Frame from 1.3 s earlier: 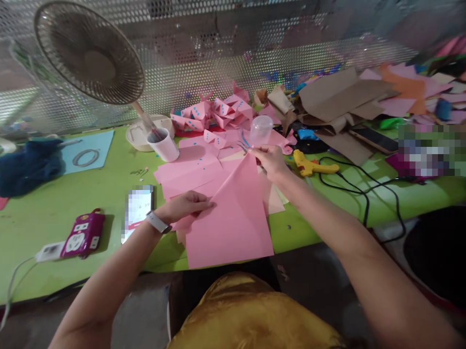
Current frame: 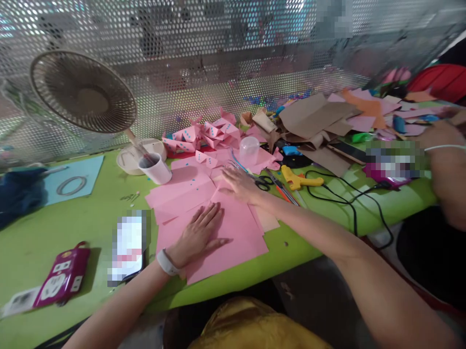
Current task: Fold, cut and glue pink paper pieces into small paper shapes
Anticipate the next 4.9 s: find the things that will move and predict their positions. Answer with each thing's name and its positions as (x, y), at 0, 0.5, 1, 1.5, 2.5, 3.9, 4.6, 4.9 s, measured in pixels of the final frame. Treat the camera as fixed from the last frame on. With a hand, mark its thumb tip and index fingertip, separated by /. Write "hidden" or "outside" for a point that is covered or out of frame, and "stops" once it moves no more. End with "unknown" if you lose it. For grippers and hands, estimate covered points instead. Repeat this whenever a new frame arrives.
folded pink paper sheet: (227, 229) (227, 232) (225, 227) (224, 225) (222, 213) (226, 203) stops
left hand: (227, 243)/(226, 210) (227, 242)/(225, 211) (213, 261)/(216, 224) (205, 257)/(211, 228) (192, 231)/(190, 234) (227, 257)/(231, 223) stops
right hand: (220, 189)/(220, 172) (219, 195)/(221, 174) (219, 194)/(221, 175) (252, 261)/(239, 241) (234, 212)/(243, 213) (238, 200)/(245, 203) (237, 211)/(235, 203) (224, 258)/(226, 221)

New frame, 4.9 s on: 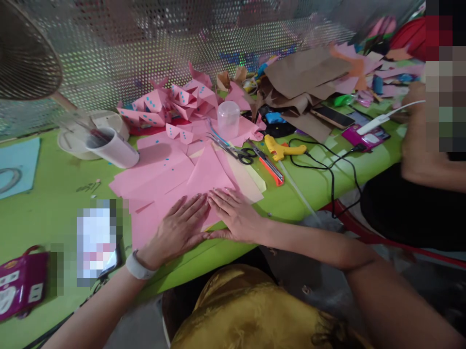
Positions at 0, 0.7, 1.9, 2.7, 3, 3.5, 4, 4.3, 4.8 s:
folded pink paper sheet: (207, 181) (208, 177) (209, 183) (198, 193) (190, 197) (200, 190) (207, 190) stops
left hand: (210, 236)/(213, 205) (208, 235)/(210, 203) (210, 236)/(213, 202) (177, 268)/(175, 225) (151, 245)/(150, 221) (184, 216)/(181, 218) (190, 215)/(180, 220) (201, 209)/(186, 220) (206, 213)/(187, 230)
right hand: (207, 239)/(207, 201) (209, 242)/(203, 204) (235, 214)/(235, 187) (217, 235)/(211, 198) (209, 220)/(206, 197) (195, 218)/(208, 216) (234, 198)/(248, 195) (209, 207)/(226, 204) (206, 213)/(223, 207)

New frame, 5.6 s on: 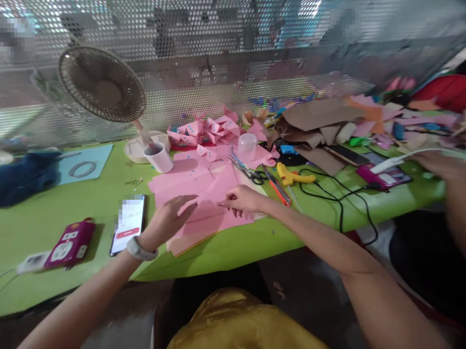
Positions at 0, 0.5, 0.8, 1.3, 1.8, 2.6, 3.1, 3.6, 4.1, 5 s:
orange utility knife: (278, 187) (278, 187) (278, 185) (280, 186) (259, 183) (263, 200) (264, 203) (260, 203) stops
left hand: (195, 205)/(197, 197) (217, 229)/(223, 204) (218, 230)/(223, 204) unknown
right hand: (217, 208)/(230, 210) (286, 180)/(289, 182) (279, 193)/(283, 188) (285, 194)/(286, 188) (261, 188)/(269, 189) (264, 205)/(263, 198) (267, 208)/(264, 200) (262, 209)/(258, 200) stops

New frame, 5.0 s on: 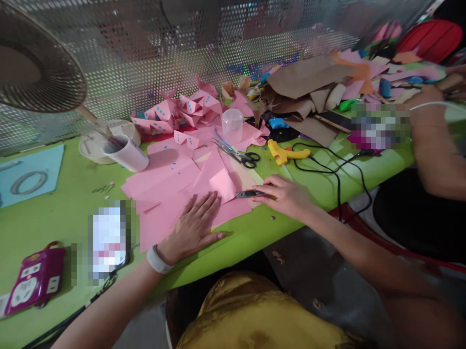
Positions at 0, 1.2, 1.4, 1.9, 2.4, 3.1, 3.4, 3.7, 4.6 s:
orange utility knife: (253, 194) (251, 194) (257, 191) (253, 188) (254, 187) (250, 195) (249, 197) (249, 199) (244, 204)
right hand: (256, 199)/(253, 189) (255, 199)/(251, 189) (258, 196)/(255, 185) (256, 193)/(252, 183) (253, 190)/(251, 180) (247, 201)/(245, 190) (248, 201)/(246, 192) (252, 204)/(248, 193) (247, 208)/(243, 198)

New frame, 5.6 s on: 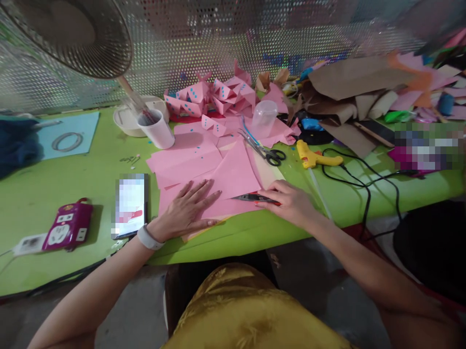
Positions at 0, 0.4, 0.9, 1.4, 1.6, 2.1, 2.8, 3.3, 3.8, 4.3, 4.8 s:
orange utility knife: (256, 198) (251, 200) (247, 199) (252, 198) (249, 199) (243, 200) (237, 202) (236, 203) (233, 205) (224, 204) (217, 212)
right hand: (257, 203)/(256, 194) (254, 205)/(253, 195) (251, 204)/(250, 195) (254, 204)/(253, 194) (248, 203)/(248, 194) (245, 204)/(244, 194) (239, 208)/(239, 198) (239, 210)/(238, 198) (236, 210)/(235, 199) (229, 211)/(230, 201) (224, 217)/(223, 207)

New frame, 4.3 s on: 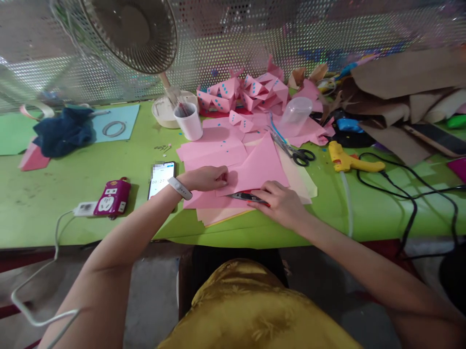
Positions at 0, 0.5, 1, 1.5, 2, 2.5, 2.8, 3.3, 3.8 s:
folded pink paper sheet: (255, 171) (255, 171) (256, 173) (255, 168) (247, 172) (254, 169) (253, 168) (255, 172) (236, 158)
orange utility knife: (248, 197) (240, 203) (326, 169) (300, 151) (331, 169) stops
pink paper strip: hidden hidden hidden hidden (261, 154) (261, 105) (258, 107) (267, 113) (267, 113)
left hand: (226, 184)/(225, 182) (226, 184)/(225, 182) (230, 190)/(229, 171) (231, 190)/(229, 171) (234, 178)/(233, 153) (250, 215)/(261, 184) (247, 215)/(256, 186) (245, 200)/(253, 178) (187, 147)/(229, 151)
right hand: (252, 204)/(253, 195) (246, 209)/(245, 200) (321, 172)/(324, 166) (284, 165)/(285, 156) (266, 170)/(275, 169) (275, 103)/(276, 98) (264, 130)/(259, 126) (273, 181)/(263, 178) (277, 165)/(263, 159)

